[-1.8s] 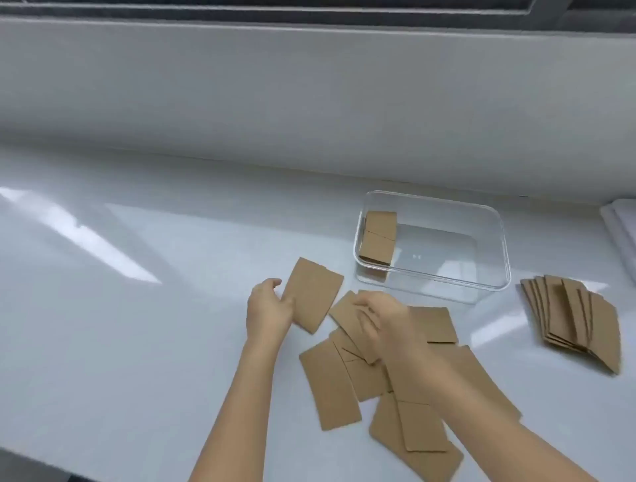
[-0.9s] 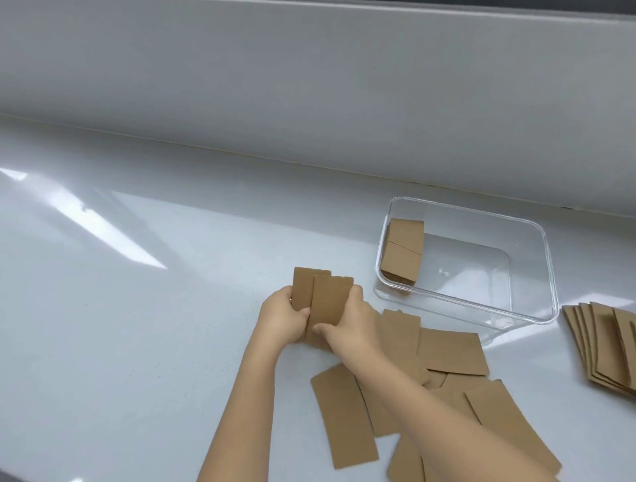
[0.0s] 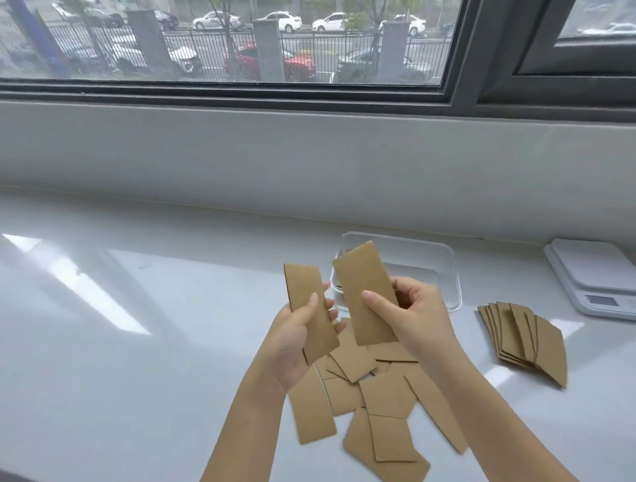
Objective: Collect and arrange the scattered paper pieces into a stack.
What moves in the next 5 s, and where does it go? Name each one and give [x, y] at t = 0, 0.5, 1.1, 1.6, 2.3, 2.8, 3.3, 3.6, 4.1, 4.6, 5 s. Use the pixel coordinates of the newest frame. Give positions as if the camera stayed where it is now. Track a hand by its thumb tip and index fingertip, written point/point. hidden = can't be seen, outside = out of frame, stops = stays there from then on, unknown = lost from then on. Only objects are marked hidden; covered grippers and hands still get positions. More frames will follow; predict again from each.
stack of brown paper pieces: [311, 311] [329, 311] [242, 349] [238, 370] [269, 362] [277, 374] [278, 371] [328, 334] [290, 341] [266, 354] [270, 352]
left hand: [318, 293]/[335, 290] [320, 288]/[375, 319] [232, 324]/[227, 298] [235, 337]/[232, 328] [271, 328]/[269, 320] [280, 336]/[278, 328] [282, 330]/[283, 323] [334, 303]/[336, 291] [294, 311]/[294, 291] [265, 326]/[268, 307] [273, 321]/[274, 306]
right hand: [363, 290]/[362, 289] [335, 329]/[337, 360] [310, 346]/[318, 361] [292, 411]/[312, 372] [344, 351]/[355, 340] [337, 336]/[356, 345] [337, 313]/[341, 299] [333, 299]/[343, 307] [376, 376]/[400, 381] [360, 380]/[378, 363] [333, 334]/[354, 342]

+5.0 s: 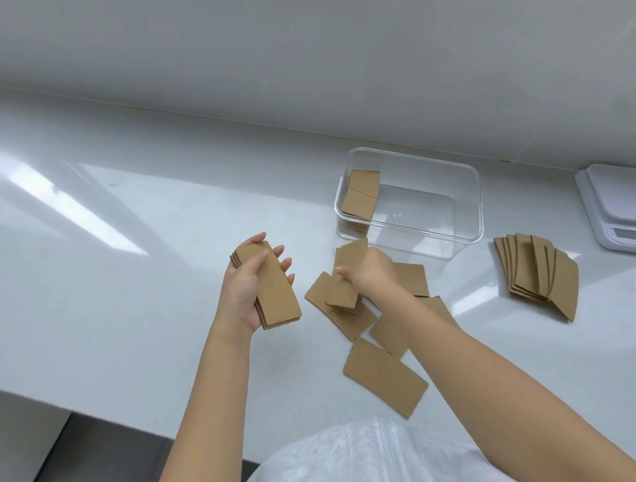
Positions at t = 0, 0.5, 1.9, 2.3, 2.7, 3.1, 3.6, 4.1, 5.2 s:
stack of brown paper pieces: [267, 285] [271, 291] [300, 289] [334, 284] [307, 296] [306, 301] [317, 295] [328, 301] [388, 301]
left hand: [270, 252]/[270, 235] [277, 258]/[275, 242] [318, 248]/[306, 231] [348, 271]/[333, 218] [322, 268]/[312, 239] [322, 276]/[309, 245] [333, 272]/[320, 238] [346, 278]/[333, 244] [382, 257]/[385, 236]
right hand: [337, 265]/[359, 275] [340, 274]/[373, 256] [333, 254]/[328, 240] [361, 277]/[367, 227] [368, 382]/[381, 346] [368, 379]/[376, 338] [388, 349]/[402, 353] [452, 324]/[464, 325] [397, 266]/[406, 276]

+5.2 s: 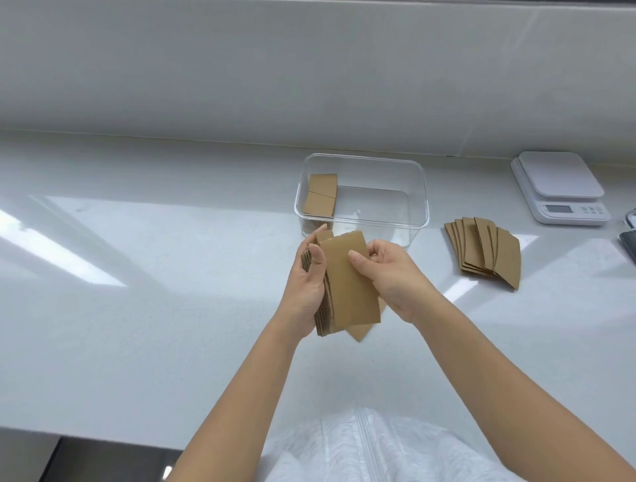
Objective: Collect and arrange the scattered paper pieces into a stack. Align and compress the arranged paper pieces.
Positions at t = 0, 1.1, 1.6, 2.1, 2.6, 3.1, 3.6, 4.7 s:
stack of brown paper pieces: [340, 282] [275, 289] [282, 293] [280, 293] [263, 287] [266, 290] [284, 288] [479, 264]
left hand: [325, 240]/[333, 225] [277, 263]/[263, 250] [285, 262]/[273, 251] [287, 265]/[273, 252] [266, 258]/[253, 247] [270, 259]/[258, 250] [275, 237]/[296, 247] [502, 257]/[500, 190]
right hand: [346, 251]/[355, 259] [364, 273]/[370, 256] [372, 308]/[368, 294] [363, 309]/[386, 279] [338, 271]/[358, 254] [336, 274]/[349, 260] [326, 264]/[317, 243] [492, 261]/[463, 241]

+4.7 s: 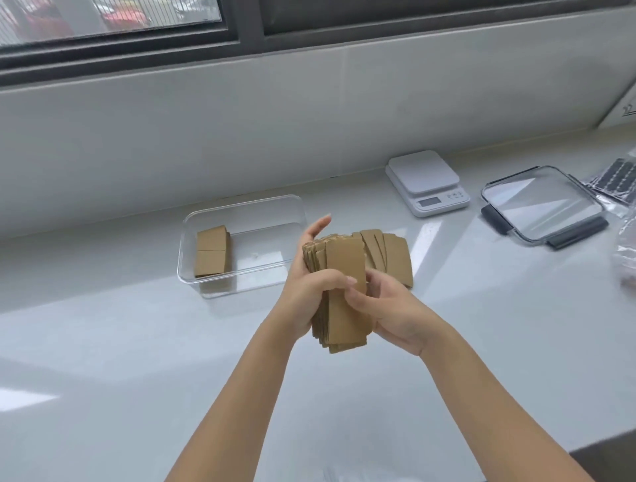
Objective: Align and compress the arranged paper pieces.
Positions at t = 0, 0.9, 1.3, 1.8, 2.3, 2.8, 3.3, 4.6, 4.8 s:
stack of brown paper pieces: [339, 292] [397, 252] [382, 252] [367, 258] [365, 274] [276, 341] [283, 348] [291, 334] [293, 336]
fanned bunch of brown paper sleeves: [384, 256] [362, 261] [354, 253] hidden hidden hidden hidden hidden hidden
left hand: [351, 281]/[338, 218] [366, 248]/[341, 255] [359, 246]/[346, 253] [351, 238]/[359, 254] [349, 265]/[362, 268] [259, 352]/[258, 312] [267, 365]/[263, 323] [297, 350]/[271, 279] [309, 354]/[274, 278]
right hand: [343, 289]/[326, 271] [389, 240]/[394, 247] [376, 236]/[383, 249] [355, 242]/[387, 245] [347, 277]/[368, 261] [286, 339]/[273, 318] [297, 353]/[287, 326] [277, 372]/[286, 310] [279, 370]/[288, 320]

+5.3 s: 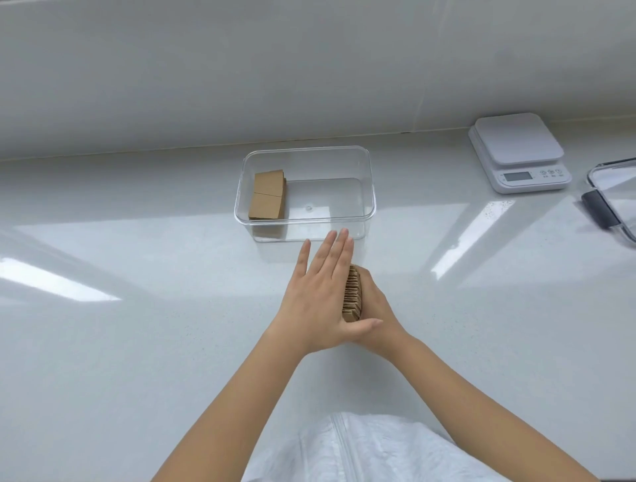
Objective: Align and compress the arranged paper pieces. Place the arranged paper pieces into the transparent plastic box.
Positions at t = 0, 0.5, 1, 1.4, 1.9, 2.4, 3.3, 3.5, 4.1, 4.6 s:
stack of brown paper pieces: [349, 293] [349, 290] [349, 290] [327, 266] [335, 218] [326, 161] [357, 237] [356, 238] [363, 240] [366, 235]
transparent plastic box: [306, 192] [306, 192] [306, 192] [306, 192] [306, 192] [306, 192] [316, 228] stops
left hand: [383, 317]/[348, 234] [382, 315]/[348, 231] [379, 319]/[348, 252] [331, 292]/[310, 227] [337, 221]/[336, 221] [326, 153]/[323, 162] [364, 226]/[352, 235] [366, 227]/[349, 233] [367, 233]/[355, 233] [378, 215]/[380, 226]
right hand: [323, 311]/[335, 266] [326, 300]/[337, 279] [330, 312]/[342, 291] [339, 310]/[342, 271] [327, 248]/[314, 232] [364, 124]/[360, 148] [386, 226]/[383, 222] [378, 219]/[383, 223] [384, 211]/[376, 225] [386, 217]/[378, 229]

